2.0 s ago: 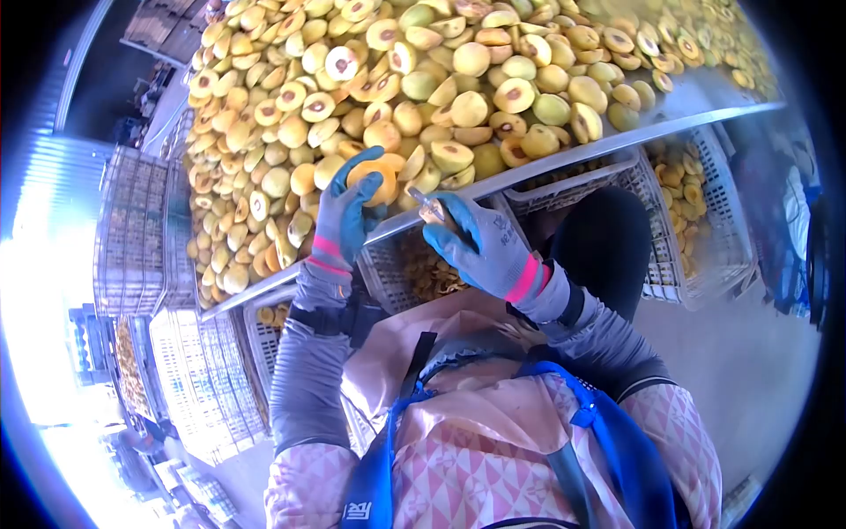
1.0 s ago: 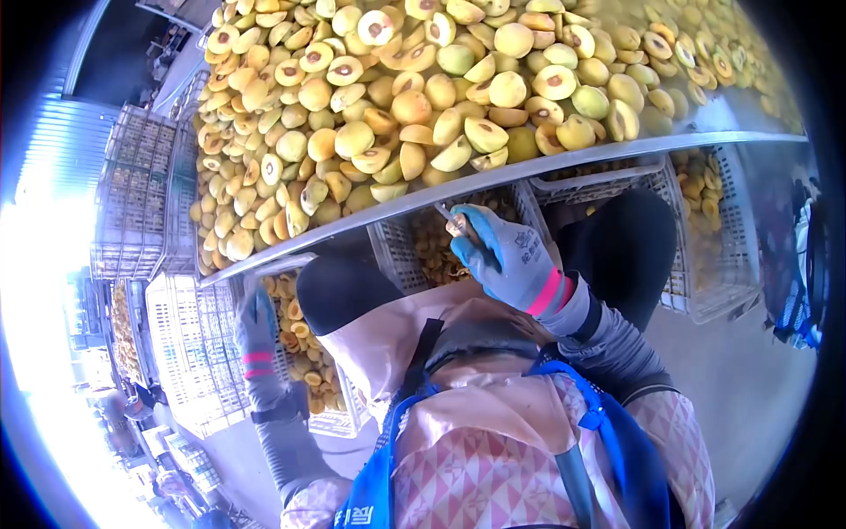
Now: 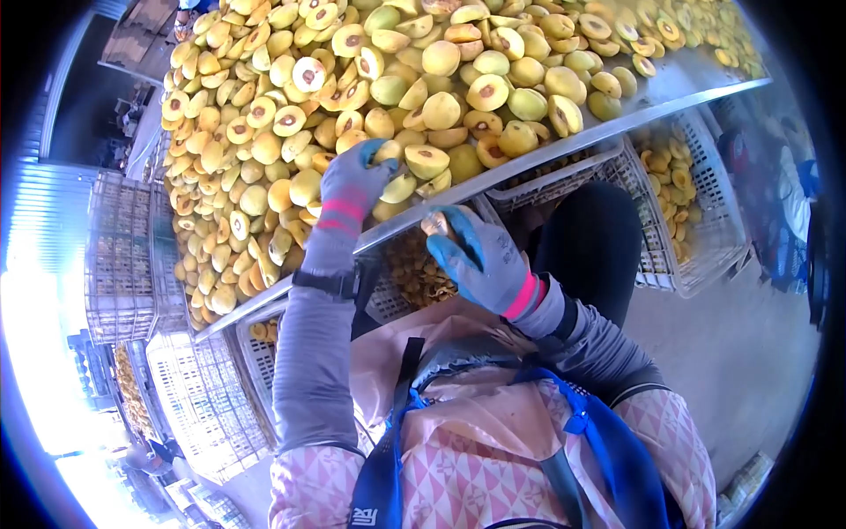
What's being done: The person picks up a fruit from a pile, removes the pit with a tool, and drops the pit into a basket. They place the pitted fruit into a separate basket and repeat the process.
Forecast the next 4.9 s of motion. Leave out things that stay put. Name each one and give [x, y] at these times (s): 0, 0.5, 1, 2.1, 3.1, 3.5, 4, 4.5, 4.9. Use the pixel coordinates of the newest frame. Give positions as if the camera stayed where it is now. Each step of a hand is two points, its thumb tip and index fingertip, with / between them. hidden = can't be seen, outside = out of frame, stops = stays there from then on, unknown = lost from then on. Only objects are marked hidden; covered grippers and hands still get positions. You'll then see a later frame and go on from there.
wooden-handled pitting tool: [435, 224] [440, 220] [392, 266] [413, 272] [412, 262] [413, 240] [390, 256] [396, 262] [396, 272]
pale yellow peach half: [387, 153] [398, 234] [372, 255] [356, 272] hidden hidden hidden hidden hidden
yellow peach half: [354, 204] [354, 204] [354, 204] [354, 204] [350, 199] [349, 197] [358, 250] [371, 255] [381, 259]
left hand: [388, 166]/[381, 145] [389, 262]/[383, 214] [342, 245]/[372, 232] [323, 262]/[337, 251] [350, 208]/[355, 185] [332, 197]/[339, 177] [367, 243]/[362, 218] [366, 252]/[360, 222] [359, 245]/[375, 233]
right hand: [433, 240]/[436, 210] [414, 242]/[415, 237] [398, 277]/[397, 246] [421, 275]/[402, 285] [416, 284]/[418, 248] [419, 262]/[417, 231] [397, 275]/[395, 246] [402, 279]/[397, 244] [399, 287]/[401, 276]

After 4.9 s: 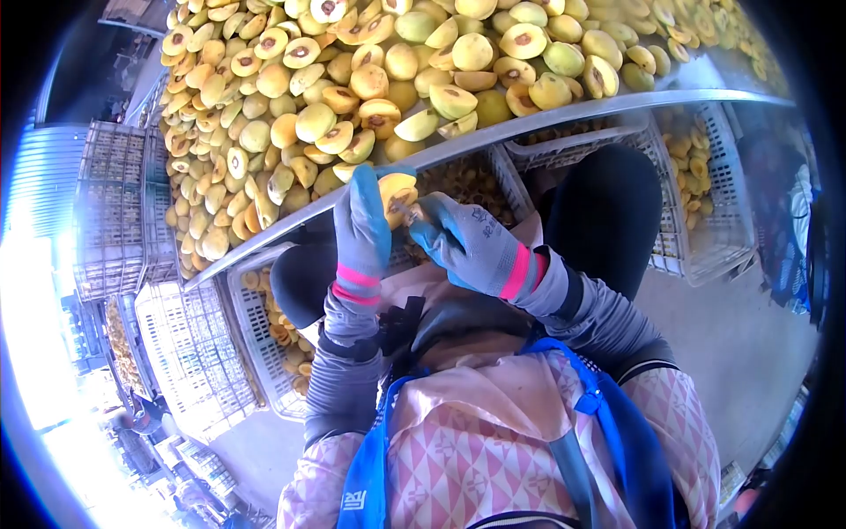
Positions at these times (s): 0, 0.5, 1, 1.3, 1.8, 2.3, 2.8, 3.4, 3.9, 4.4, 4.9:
wooden-handled pitting tool: [415, 213] [422, 240] [424, 237] [430, 239] [429, 212] [424, 182] [403, 185] [398, 213] [408, 222] [417, 220] [429, 221]
yellow peach half: [397, 198] [396, 207] [352, 224] hidden hidden hidden hidden hidden hidden hidden hidden
yellow peach half: [334, 138] [334, 138] [334, 138] [334, 138] [353, 119] [348, 122] [367, 181] [385, 203] [397, 199] [413, 202] [287, 262]
left hand: [376, 179]/[393, 169] [403, 201]/[389, 169] [297, 202]/[338, 195] [247, 270]/[235, 263] [359, 130]/[329, 129] [358, 122]/[327, 112] [369, 166]/[364, 139] [399, 186]/[376, 171] [373, 182]/[384, 164] [398, 183]/[412, 177] [248, 241]/[272, 229]
right hand: [417, 229]/[420, 218] [420, 235]/[420, 254] [427, 237]/[416, 244] [439, 251]/[441, 222] [432, 232]/[440, 198] [421, 204]/[426, 168] [397, 207]/[406, 168] [407, 235]/[416, 209] [406, 239]/[414, 222] [423, 229]/[423, 216] [436, 234]/[440, 212]

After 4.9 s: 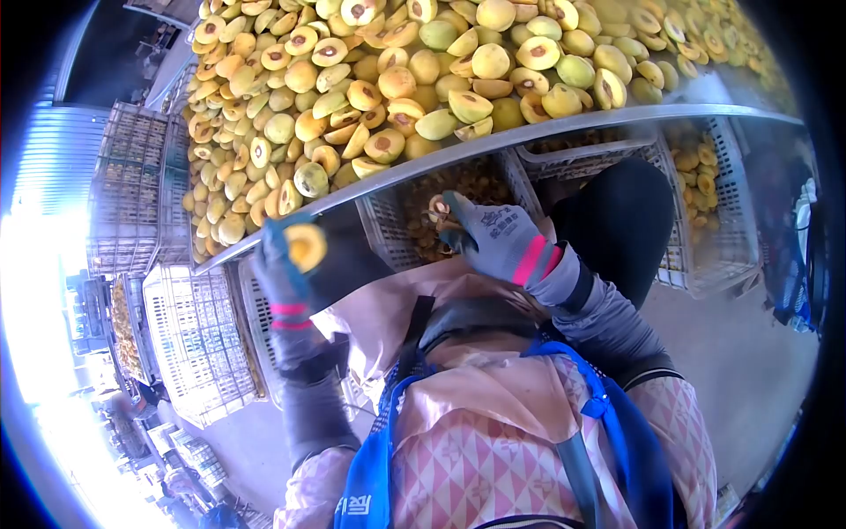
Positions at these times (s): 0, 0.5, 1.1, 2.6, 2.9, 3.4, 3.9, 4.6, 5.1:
wooden-handled pitting tool: [443, 216] [450, 207] [438, 177] [433, 201] [424, 203] [431, 208] [430, 211] [430, 214] [427, 218]
pale yellow peach half: [385, 145] [390, 139] [404, 168] [416, 188] [414, 182] [426, 184] [426, 185] [422, 190] [420, 194]
left hand: [267, 224]/[291, 215] [388, 136]/[390, 106] [416, 173]/[407, 142] [419, 183]/[411, 160] [389, 177]/[402, 156] [400, 173]/[414, 161] [404, 171]/[418, 157] [400, 178]/[419, 164] [398, 194]/[410, 166]
right hand: [449, 228]/[453, 208] [453, 223]/[465, 199] [430, 191]/[439, 167] [427, 219]/[435, 196] [422, 223]/[429, 199] [430, 224]/[429, 198] [429, 224]/[433, 204] [429, 222]/[420, 223] [423, 234]/[422, 239]

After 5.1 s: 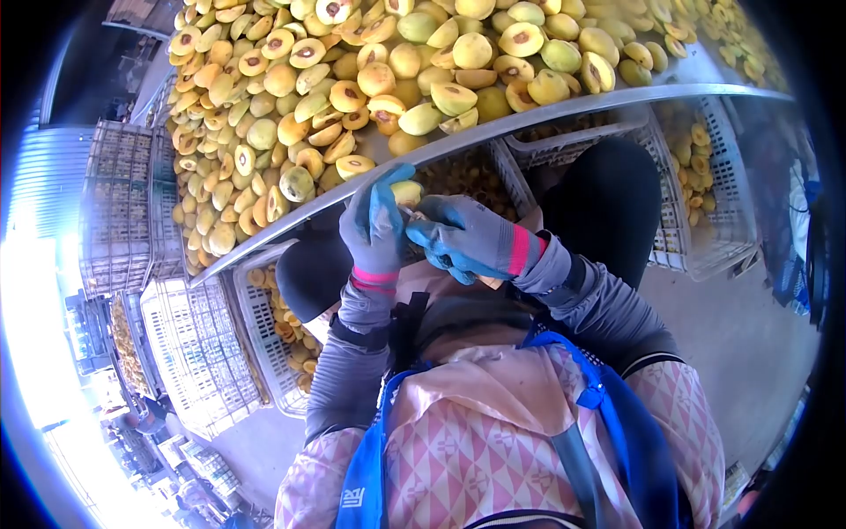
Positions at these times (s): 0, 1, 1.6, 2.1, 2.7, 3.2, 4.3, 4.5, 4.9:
wooden-handled pitting tool: [415, 218] [420, 212] [429, 207] [433, 228] [419, 198] [405, 166] [413, 179] [413, 187] [409, 203]
pale yellow peach half: [404, 194] [415, 198] [357, 220] hidden hidden hidden hidden hidden hidden
greenish-yellow peach half: [312, 107] [312, 107] [312, 107] [312, 107] [311, 111] [373, 162] [386, 174] [391, 179] [392, 194]
left hand: [382, 197]/[394, 165] [403, 189]/[408, 173] [315, 196]/[346, 188] [291, 175]/[283, 163] [321, 114]/[309, 89] [341, 156]/[364, 122] [422, 169]/[378, 136] [407, 167]/[383, 140] [413, 176]/[399, 159]
right hand: [412, 235]/[411, 239] [418, 220]/[417, 206] [429, 218]/[429, 218] [438, 240]/[445, 220] [420, 219]/[427, 188] [402, 190]/[410, 157] [415, 201]/[416, 166] [417, 208]/[418, 175] [411, 226]/[418, 198]

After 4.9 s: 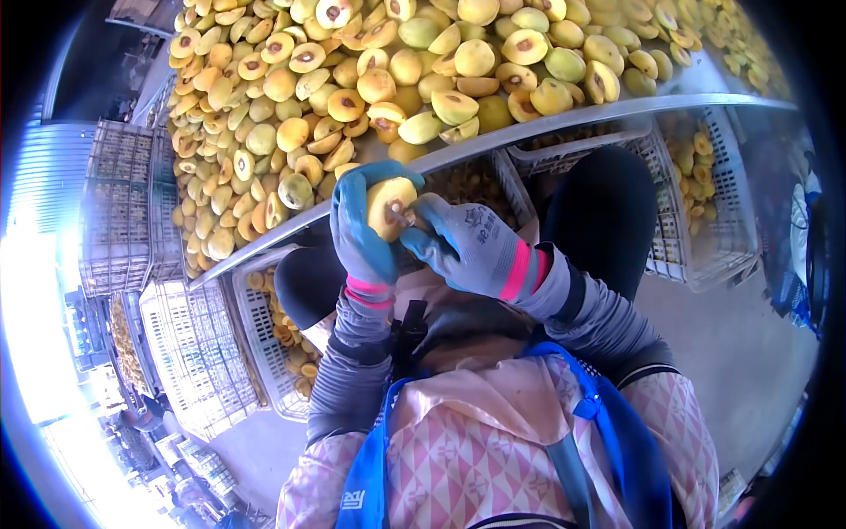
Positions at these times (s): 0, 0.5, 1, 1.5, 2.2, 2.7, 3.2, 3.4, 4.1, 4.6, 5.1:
wooden-handled pitting tool: [407, 217] [416, 212] [431, 249] [417, 224] [416, 252] [427, 248] [426, 207] [417, 176] [411, 168] [439, 163] [443, 203]
greenish-yellow peach half: [390, 208] [405, 193] [421, 202] [412, 208] [358, 238] hidden hidden hidden hidden hidden hidden
orange peach half: [386, 115] [386, 115] [386, 115] [386, 115] [386, 115] [386, 115] [380, 124] [372, 137] [385, 166] [401, 214] [253, 301]
left hand: [411, 190]/[397, 172] [403, 174]/[396, 149] [407, 191]/[413, 173] [403, 195]/[411, 180] [319, 206]/[358, 198] [254, 256]/[246, 246] [374, 130]/[371, 100] [373, 142]/[362, 117] [365, 164]/[367, 138] [395, 214]/[385, 181] [241, 296]/[253, 285]
right hand: [409, 240]/[416, 212] [414, 229]/[420, 212] [422, 235]/[424, 251] [420, 235]/[417, 218] [413, 237]/[403, 244] [432, 258]/[437, 237] [430, 228]/[436, 196] [417, 202]/[423, 166] [411, 192]/[423, 153] [414, 200]/[430, 161] [433, 216]/[439, 179]

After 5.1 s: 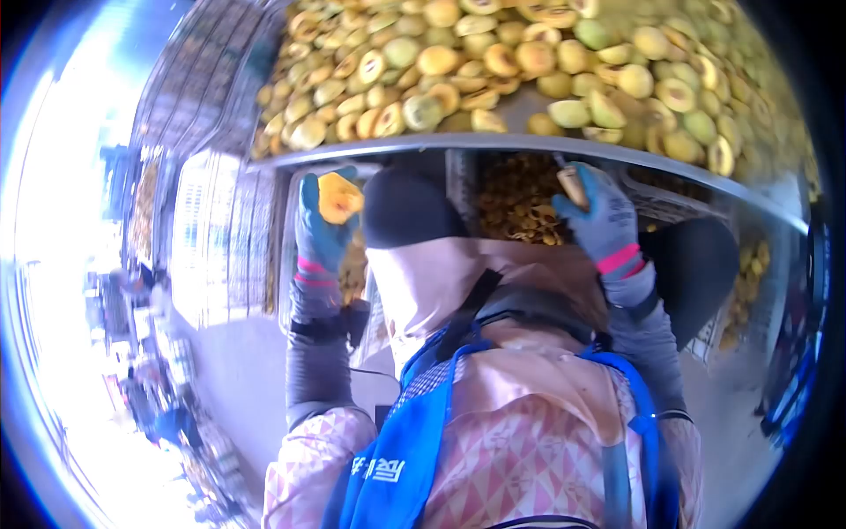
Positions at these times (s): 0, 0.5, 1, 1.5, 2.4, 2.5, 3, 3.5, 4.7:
wooden-handled pitting tool: [572, 186] [548, 192] [559, 186] [563, 151] [557, 182] [557, 184] [568, 202] [545, 207] [594, 167]
orange-yellow peach half: [438, 60] [438, 60] [443, 58] [522, 121] [562, 148] [561, 149] [511, 156] hidden hidden
yellow peach half: [488, 122] [488, 122] [488, 122] [488, 122] [488, 122] [488, 122] [488, 122] [488, 122] [576, 153]
left hand: [329, 186]/[344, 181] [336, 182]/[334, 175] [448, 71]/[448, 41] [530, 114]/[532, 91] [556, 131]/[561, 124] [565, 139]/[562, 121] [502, 131]/[502, 126] [419, 99]/[413, 80] [569, 142]/[568, 120]
right hand: [559, 194]/[576, 165] [541, 201]/[552, 173] [551, 198]/[567, 167] [558, 173]/[572, 149] [561, 202]/[561, 183] [558, 200]/[555, 185] [585, 191]/[550, 198] [546, 221]/[557, 206] [583, 163]/[578, 154]

